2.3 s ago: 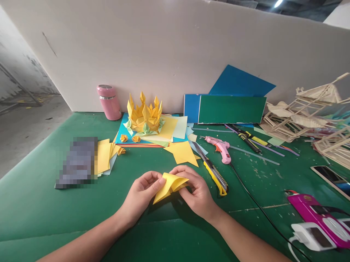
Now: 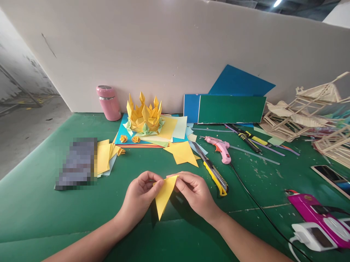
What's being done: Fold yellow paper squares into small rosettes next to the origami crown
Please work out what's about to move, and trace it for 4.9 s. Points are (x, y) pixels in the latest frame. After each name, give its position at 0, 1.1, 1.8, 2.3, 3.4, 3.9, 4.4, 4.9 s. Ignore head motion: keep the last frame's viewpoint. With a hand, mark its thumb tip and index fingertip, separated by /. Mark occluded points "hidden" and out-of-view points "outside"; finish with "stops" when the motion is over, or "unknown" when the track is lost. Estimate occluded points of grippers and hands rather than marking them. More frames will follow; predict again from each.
folded yellow origami paper: (165, 194) (167, 197) (171, 195) (167, 186) (166, 183) (174, 178) (172, 179) (169, 181)
left hand: (167, 181)/(160, 185) (165, 184)/(163, 186) (168, 185)/(163, 184) (163, 181)/(165, 180) (169, 185)/(162, 178) (169, 185)/(160, 177) (167, 182)/(155, 180) (170, 185)/(165, 180)
right hand: (174, 179)/(165, 181) (173, 179)/(173, 186) (175, 175)/(174, 181) (168, 187)/(178, 197) (170, 187)/(172, 191) (177, 176)/(184, 183) (176, 177)/(183, 184) (172, 181)/(179, 187)

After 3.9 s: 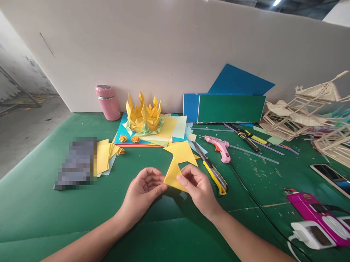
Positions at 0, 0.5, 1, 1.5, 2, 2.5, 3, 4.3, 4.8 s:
folded yellow origami paper: (173, 178) (172, 178) (169, 181) (162, 177) (164, 186) (165, 190) (165, 189) (166, 184) (165, 186)
left hand: (169, 185)/(159, 177) (166, 181)/(154, 179) (169, 185)/(165, 180) (164, 178)/(156, 177) (166, 176)/(160, 176) (168, 180)/(168, 181) (167, 178)/(165, 177) (169, 182)/(167, 182) (172, 187)/(172, 184)
right hand: (177, 176)/(183, 183) (175, 176)/(182, 184) (171, 181)/(178, 186) (166, 185)/(176, 194) (176, 179)/(171, 170) (177, 175)/(172, 174) (179, 174)/(173, 175) (177, 183)/(173, 185) (174, 184)/(170, 188)

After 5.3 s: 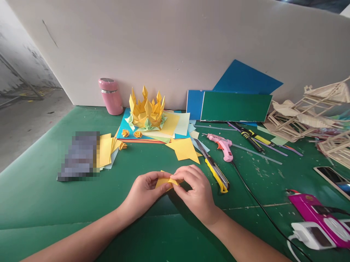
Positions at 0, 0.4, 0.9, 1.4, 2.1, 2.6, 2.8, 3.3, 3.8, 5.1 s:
folded yellow origami paper: (166, 183) (166, 183) (163, 178) (161, 177) (162, 177) (166, 184) (167, 184) (166, 186) (163, 187) (165, 180)
left hand: (173, 184)/(173, 179) (174, 185)/(172, 177) (171, 178)/(168, 171) (171, 177)/(167, 169) (172, 179)/(167, 170) (171, 178)/(171, 176) (169, 178)/(172, 177) (171, 180)/(174, 180) (172, 178)/(171, 174) (171, 184)/(168, 169)
right hand: (176, 179)/(172, 182) (174, 180)/(171, 183) (176, 178)/(164, 177) (176, 179)/(162, 176) (174, 178)/(167, 174) (179, 176)/(174, 180) (179, 176)/(175, 180) (176, 178)/(172, 182) (177, 178)/(166, 179) (168, 181)/(170, 177)

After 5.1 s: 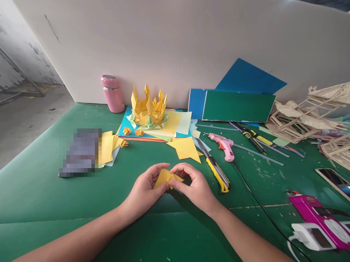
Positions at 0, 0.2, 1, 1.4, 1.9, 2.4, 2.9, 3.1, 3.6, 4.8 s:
folded yellow origami paper: (166, 178) (167, 179) (165, 180) (165, 182) (166, 182) (166, 182) (165, 182) (167, 183) (167, 181) (168, 185)
left hand: (172, 182)/(169, 167) (174, 182)/(169, 165) (175, 183)/(170, 166) (174, 184)/(170, 168) (175, 186)/(171, 169) (175, 187)/(172, 170) (174, 186)/(171, 170) (176, 188)/(173, 172) (173, 183)/(169, 168) (174, 176)/(166, 170)
right hand: (169, 179)/(171, 175) (170, 180)/(168, 177) (169, 177)/(173, 185) (170, 187)/(171, 189) (169, 186)/(172, 191) (169, 185)/(172, 190) (170, 182)/(172, 189) (171, 184)/(173, 179) (173, 179)/(175, 177) (173, 176)/(178, 185)

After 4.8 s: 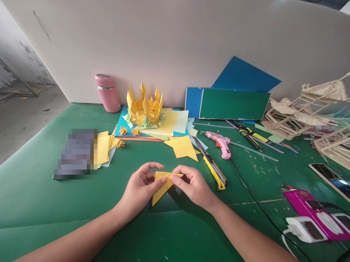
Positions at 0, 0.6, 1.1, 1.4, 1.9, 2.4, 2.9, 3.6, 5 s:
folded yellow origami paper: (165, 185) (164, 185) (169, 184) (166, 182) (160, 173) stops
left hand: (170, 175)/(163, 170) (169, 176)/(166, 178) (173, 180)/(166, 175) (167, 172)/(160, 180) (159, 165)/(153, 169) (164, 169)/(161, 167) (164, 173)/(162, 168) (167, 174)/(162, 167) (166, 178)/(164, 168)
right hand: (169, 176)/(175, 184) (167, 182)/(171, 180) (166, 180)/(171, 186) (168, 178)/(168, 180) (167, 185)/(172, 182) (172, 180)/(175, 182) (172, 181)/(176, 183) (171, 179)/(173, 180) (170, 180)/(169, 182)

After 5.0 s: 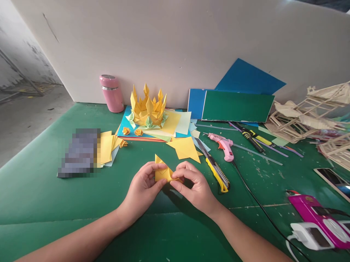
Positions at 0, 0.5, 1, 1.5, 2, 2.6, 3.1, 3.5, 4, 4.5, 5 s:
left hand: (169, 178)/(167, 169) (169, 181)/(170, 173) (167, 173)/(163, 173) (168, 174)/(163, 175) (169, 178)/(168, 180) (171, 175)/(168, 177) (172, 178)/(164, 169) (170, 181)/(166, 172) (166, 184)/(170, 177) stops
right hand: (173, 181)/(172, 183) (172, 181)/(170, 184) (168, 186)/(168, 187) (167, 187)/(166, 189) (168, 183)/(170, 191) (167, 181)/(167, 185) (170, 180)/(173, 183) (168, 181)/(171, 185) (168, 184)/(172, 189) (169, 183)/(171, 190) (169, 178)/(174, 185)

